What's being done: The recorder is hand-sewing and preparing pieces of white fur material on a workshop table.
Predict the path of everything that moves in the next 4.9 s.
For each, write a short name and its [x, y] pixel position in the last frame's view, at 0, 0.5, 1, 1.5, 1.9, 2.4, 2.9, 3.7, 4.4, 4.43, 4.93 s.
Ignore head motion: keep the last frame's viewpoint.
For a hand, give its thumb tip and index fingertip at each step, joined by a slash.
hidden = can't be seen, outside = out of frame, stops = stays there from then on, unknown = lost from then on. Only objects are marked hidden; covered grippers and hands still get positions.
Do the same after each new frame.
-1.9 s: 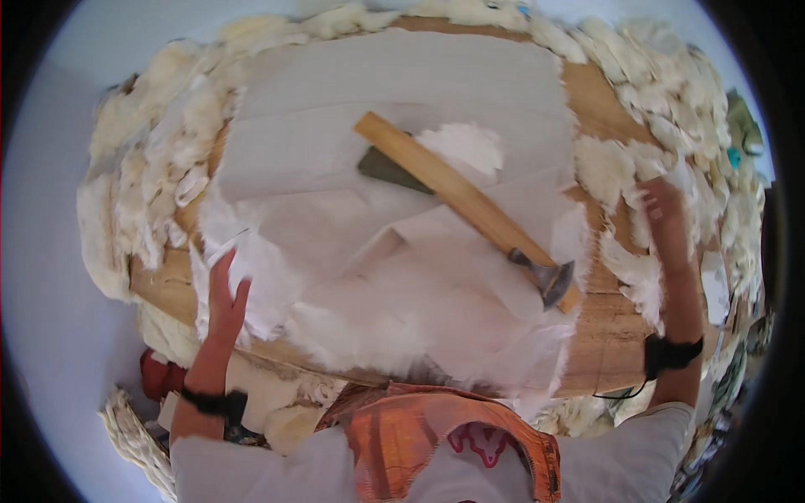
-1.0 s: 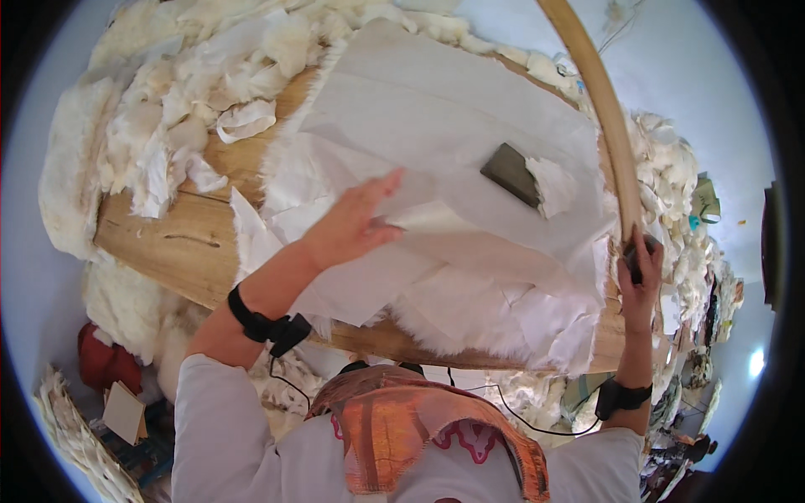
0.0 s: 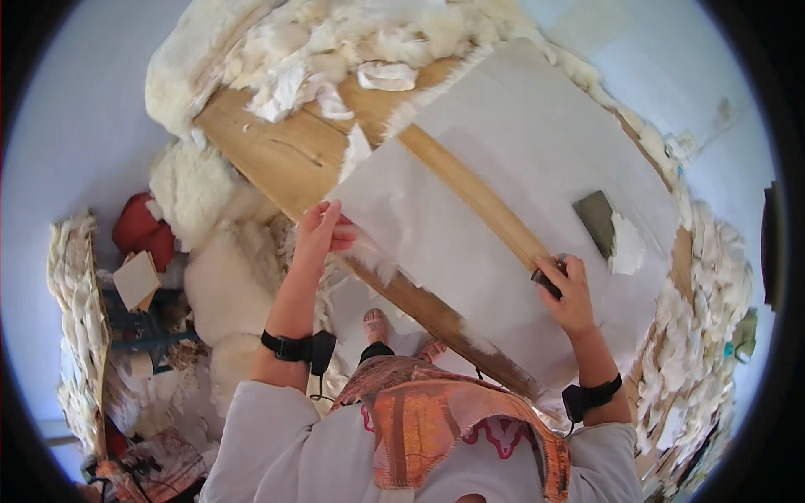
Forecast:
curved-blade fur knife: [550, 277] [544, 288] [544, 288] [544, 288] [532, 271] [551, 291] [551, 291] [551, 291] [503, 214] [477, 207] [342, 196]
white cloth pattern sheet: [509, 214] [495, 199] [507, 197] [509, 193] [512, 203] [548, 234] [558, 245] [508, 192] stops
left hand: [337, 202]/[341, 208] [333, 216]/[324, 205] [397, 244]/[398, 212] [397, 244]/[401, 218] [370, 232]/[368, 225] [409, 265]/[405, 280] [412, 268]/[405, 279] [408, 278]/[410, 281] [339, 229]/[326, 214] [338, 228]/[326, 214] [332, 225]/[327, 219]
right hand: [544, 290]/[540, 260] [437, 273]/[429, 244] [434, 242]/[434, 235] [404, 260]/[405, 252] [520, 277]/[529, 245] [608, 338]/[619, 328] [612, 366]/[610, 372] [614, 307]/[618, 296] [515, 182]/[497, 190] [492, 182]/[474, 192] [336, 202]/[338, 206]

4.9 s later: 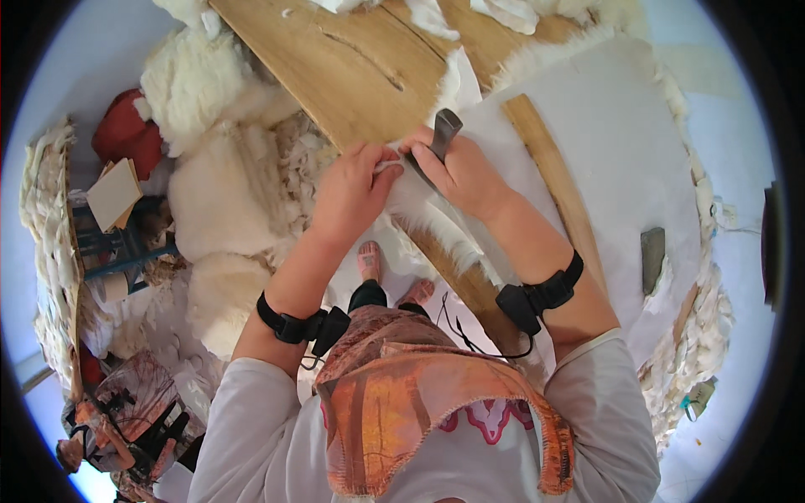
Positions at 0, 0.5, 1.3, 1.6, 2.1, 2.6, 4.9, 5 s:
long wooden ruler: [566, 195] [566, 195] [566, 195] [566, 195] [566, 195] [566, 195] [569, 232] [565, 238]
curved-blade fur knife: [435, 146] [452, 162] [496, 234] [493, 245] [542, 221] [487, 153] [578, 266] [581, 268]
white cloth pattern sheet: [585, 189] [585, 189] [585, 189] [585, 189] [585, 189] [585, 189] [585, 189] [592, 230]
narrow white fur offcut: [409, 195] [432, 207] [408, 332] [286, 206] hidden hidden hidden hidden
left hand: [393, 171]/[387, 160] [396, 171]/[388, 163] [408, 220]/[399, 208] [299, 138]/[294, 129] [404, 144]/[408, 133] [420, 154]/[417, 151] [429, 179]/[448, 181] [428, 163]/[436, 160]
right hand: [417, 148]/[411, 149] [422, 165]/[425, 167] [478, 215]/[472, 212] [483, 228]/[473, 241] [537, 207]/[509, 218] [495, 151]/[479, 138] [563, 262]/[580, 244] [562, 262]/[577, 238]

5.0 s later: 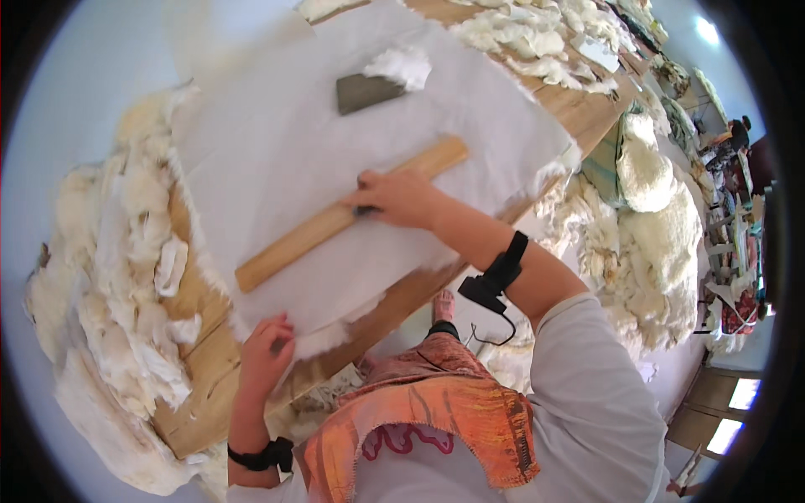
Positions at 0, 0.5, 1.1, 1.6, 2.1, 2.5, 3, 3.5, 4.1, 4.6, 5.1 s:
long wooden ruler: [348, 211] [452, 128] [438, 107] [431, 110] stops
curved-blade fur knife: [365, 206] [518, 131] [452, 108] [478, 115] stops
white cloth pattern sheet: [346, 170] [369, 138] [346, 127] [319, 123] stops
rounded fluffy white fur piece: [400, 67] [400, 67] [400, 67] [391, 60] [400, 23] [414, 219] [428, 217] [477, 182] [538, 136] [543, 134] [538, 153]
left hand: [292, 345]/[289, 340] [241, 310]/[241, 308] [193, 257]/[178, 243] [284, 290]/[257, 269] [331, 290]/[303, 269] [388, 277]/[369, 260] [406, 240]/[402, 227] [474, 194]/[454, 190] [529, 162]/[508, 154] [519, 174]/[504, 158] [516, 206]/[518, 183]
right hand: [371, 213]/[347, 200] [511, 164]/[492, 135] [443, 125]/[432, 111] [413, 62]/[406, 56] [414, 63]/[405, 47] [465, 201]/[449, 197] [434, 208]/[420, 191] [486, 152]/[483, 150] [535, 110]/[533, 113] [549, 86]/[544, 91] [551, 118]/[548, 111]

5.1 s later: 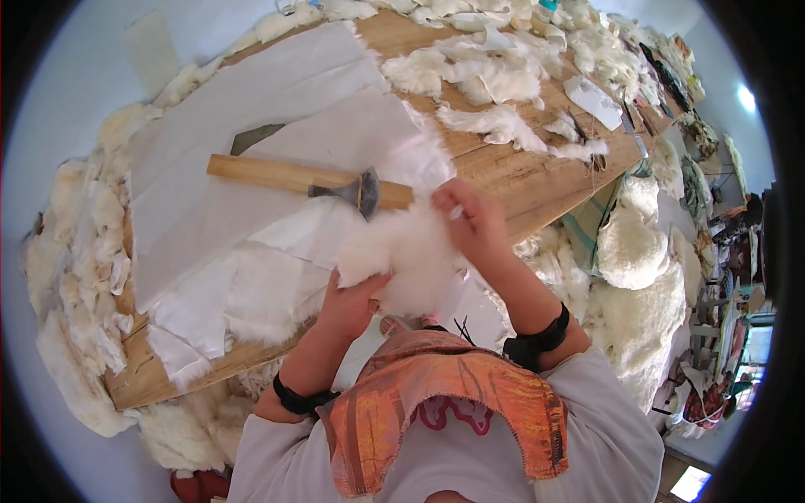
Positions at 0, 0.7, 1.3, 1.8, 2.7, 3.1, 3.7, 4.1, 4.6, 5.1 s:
rounded fluffy white fur piece: [402, 255] [496, 176] hidden hidden hidden hidden hidden hidden hidden hidden
angular white fur piece: [497, 78] [497, 78] [486, 76] [498, 151] [393, 308] [286, 328] [265, 333] [263, 342] [265, 350] [286, 343]
left hand: [377, 301]/[386, 277] [399, 259]/[397, 238] [441, 243]/[432, 226] [495, 137]/[479, 128] [354, 322]/[353, 318] [248, 333]/[247, 331] [242, 343]/[237, 342] [298, 361]/[267, 330] [292, 353]/[256, 323] [296, 340]/[254, 315]
right hand: [442, 210]/[438, 201] [501, 171]/[489, 163] [511, 70]/[502, 66] [483, 120]/[462, 126] [436, 286]/[436, 276] [330, 326]/[337, 312] [261, 319]/[268, 311] [250, 316]/[255, 307] [249, 307]/[251, 301] [330, 336]/[316, 317]

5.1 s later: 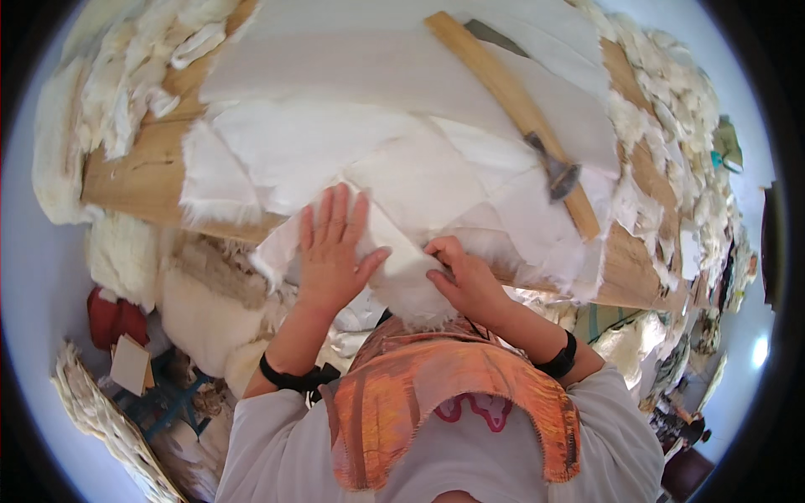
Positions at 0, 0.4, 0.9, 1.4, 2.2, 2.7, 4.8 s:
angular white fur piece: [375, 249] [361, 267] [343, 274] [356, 254] [371, 233] [369, 230] [357, 225]
sewing needle with thread: hidden hidden hidden hidden [331, 189] [325, 183] [310, 12]
left hand: [382, 251]/[358, 195] [354, 259]/[331, 195] [330, 265]/[314, 199] [376, 259]/[349, 199] [319, 212]/[309, 185] [316, 204]/[308, 197] [317, 205]/[310, 198]
right hand: [431, 273]/[432, 246] [625, 201]/[633, 182] [686, 248]/[685, 247] [676, 103]/[671, 92] [350, 182]/[351, 173] [346, 178]/[330, 162] [329, 26]/[329, 23]

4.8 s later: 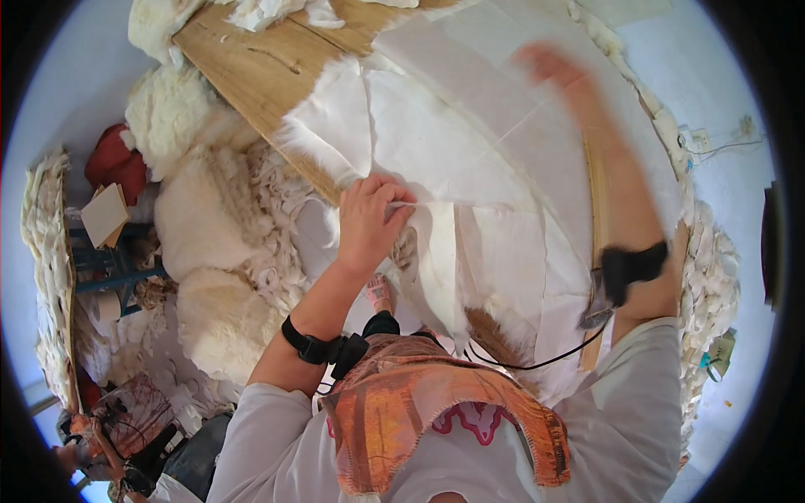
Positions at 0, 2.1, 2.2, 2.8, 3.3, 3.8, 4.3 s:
angular white fur piece: [430, 251] [433, 256] [434, 258] [438, 251] [431, 262] [431, 274] [441, 283]
sewing needle with thread: [528, 60] [416, 199] [414, 198] [651, 338] hidden hidden hidden
left hand: [408, 210]/[406, 201] [407, 209]/[408, 200] [406, 208]/[407, 199] [410, 204]/[409, 199] [422, 210]/[443, 196] [433, 232]/[449, 231] [455, 255]/[464, 248]
right hand: [535, 86]/[533, 80] [428, 210]/[424, 196] [427, 212]/[419, 196] [575, 223]/[585, 224] [708, 391]/[712, 376] [501, 344]/[503, 335] [471, 308]/[476, 308]

